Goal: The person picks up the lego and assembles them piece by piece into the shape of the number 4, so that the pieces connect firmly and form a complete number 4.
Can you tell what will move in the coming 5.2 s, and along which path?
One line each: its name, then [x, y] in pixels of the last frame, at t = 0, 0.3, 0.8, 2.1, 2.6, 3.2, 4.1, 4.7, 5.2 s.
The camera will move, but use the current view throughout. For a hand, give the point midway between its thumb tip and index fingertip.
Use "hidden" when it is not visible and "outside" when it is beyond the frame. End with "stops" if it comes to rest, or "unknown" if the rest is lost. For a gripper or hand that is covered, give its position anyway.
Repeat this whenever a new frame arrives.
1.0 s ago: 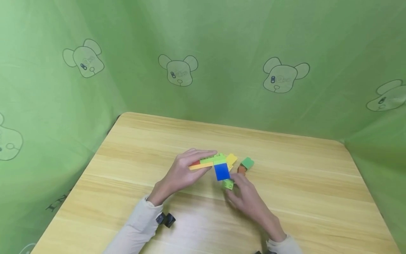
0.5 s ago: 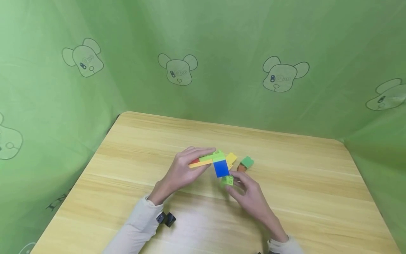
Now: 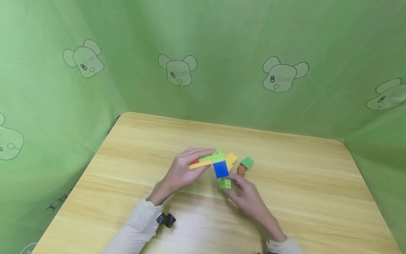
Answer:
dark green brick: [247, 163] [247, 163] [247, 163] [248, 162] [249, 165] [254, 170] [235, 177] [227, 181] [225, 182]
right hand: [234, 183] [233, 185] [233, 187] [258, 161] [259, 163] [261, 170] [243, 175] [236, 178] [236, 175]

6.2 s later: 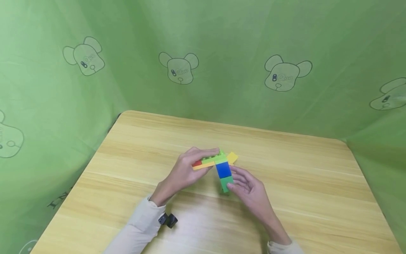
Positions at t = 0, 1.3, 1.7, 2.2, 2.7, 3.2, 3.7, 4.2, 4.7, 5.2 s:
multicolored lego assembly: [216, 163] [219, 167] [219, 169] [219, 170] [221, 168] [223, 165] [221, 164] [212, 159] [208, 160] [209, 163]
dark green brick: [227, 184] [231, 192] [229, 194] [228, 197] [228, 194] [229, 192] [226, 190] [217, 183] [211, 184] [211, 187]
left hand: [225, 160] [228, 164] [228, 166] [228, 167] [227, 161] [227, 161] [229, 161] [219, 156] [215, 156] [216, 157]
right hand: [238, 175] [235, 180] [235, 180] [235, 182] [236, 181] [238, 177] [236, 176] [242, 167] [238, 164] [235, 165]

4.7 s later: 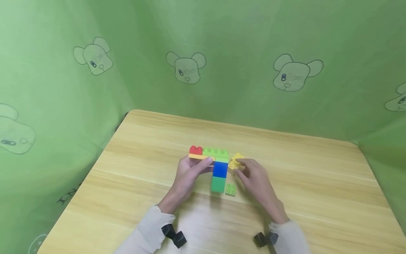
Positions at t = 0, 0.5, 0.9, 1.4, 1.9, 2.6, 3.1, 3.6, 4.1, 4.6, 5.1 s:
multicolored lego assembly: [214, 160] [215, 163] [216, 163] [217, 163] [220, 164] [223, 167] [225, 170] [226, 171] stops
dark green brick: [218, 185] [217, 188] [218, 188] [218, 188] [221, 189] [223, 191] [225, 194] stops
yellow brick: [234, 164] [234, 166] [235, 166] [237, 164] [242, 158] [246, 155] [246, 157] stops
left hand: [222, 156] [223, 158] [223, 157] [224, 158] [227, 159] [231, 163] [232, 164] [233, 165] stops
right hand: [244, 165] [242, 166] [242, 166] [245, 164] [251, 157] [261, 152] [262, 153] [257, 156] [251, 160] stops

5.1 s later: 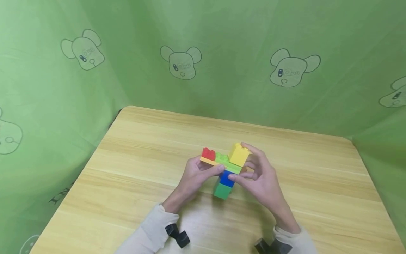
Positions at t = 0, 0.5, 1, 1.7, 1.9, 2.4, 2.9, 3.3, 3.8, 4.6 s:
multicolored lego assembly: [225, 167] [225, 168] [227, 167] [228, 169] [229, 169] [232, 167] [246, 158] [247, 160] stops
dark green brick: [223, 191] [224, 192] [226, 193] [227, 196] [227, 196] [230, 194] [241, 182] [242, 184] [242, 185] [243, 187]
yellow brick: [240, 155] [240, 156] [241, 154] [243, 157] [244, 157] [246, 156] [262, 146] [264, 147] [262, 149] [262, 150]
yellow brick: [232, 155] [232, 155] [232, 155] [232, 155] [232, 155] [232, 155] [232, 155] [232, 155] [228, 156] [223, 159]
left hand: [233, 161] [234, 163] [235, 163] [237, 165] [238, 165] [240, 163] [233, 156] [240, 157] [244, 163] [234, 159]
right hand: [246, 160] [248, 161] [248, 158] [244, 162] [245, 162] [248, 160] [266, 152] [268, 152] [268, 154] [267, 156]

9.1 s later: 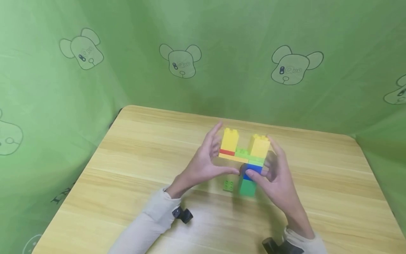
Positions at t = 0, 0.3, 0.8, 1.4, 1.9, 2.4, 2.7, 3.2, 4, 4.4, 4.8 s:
multicolored lego assembly: [246, 162] [241, 164] [232, 161] [228, 159] [227, 160] [226, 161] [228, 162] [231, 170] [233, 173] stops
dark green brick: [247, 188] [245, 188] [236, 185] [233, 183] [232, 184] [231, 185] [231, 186] [231, 192] [230, 194] [230, 195] [231, 198]
yellow brick: [259, 146] [254, 148] [245, 145] [240, 141] [239, 142] [238, 144] [240, 146] [247, 156] [250, 162] stops
yellow brick: [230, 140] [224, 144] [216, 141] [210, 139] [209, 140] [209, 140] [210, 142] [219, 149] [223, 152] stops
brown brick: hidden hidden hidden [245, 168] [246, 169] [250, 156] [259, 148] [260, 147] [256, 150] stops
left hand: [242, 147] [247, 154] [239, 151] [234, 149] [233, 150] [232, 151] [234, 152] [239, 161] [242, 164] stops
right hand: [266, 154] [262, 156] [267, 152] [253, 167] [253, 169] [259, 155] [268, 146] [272, 147] [260, 156] stops

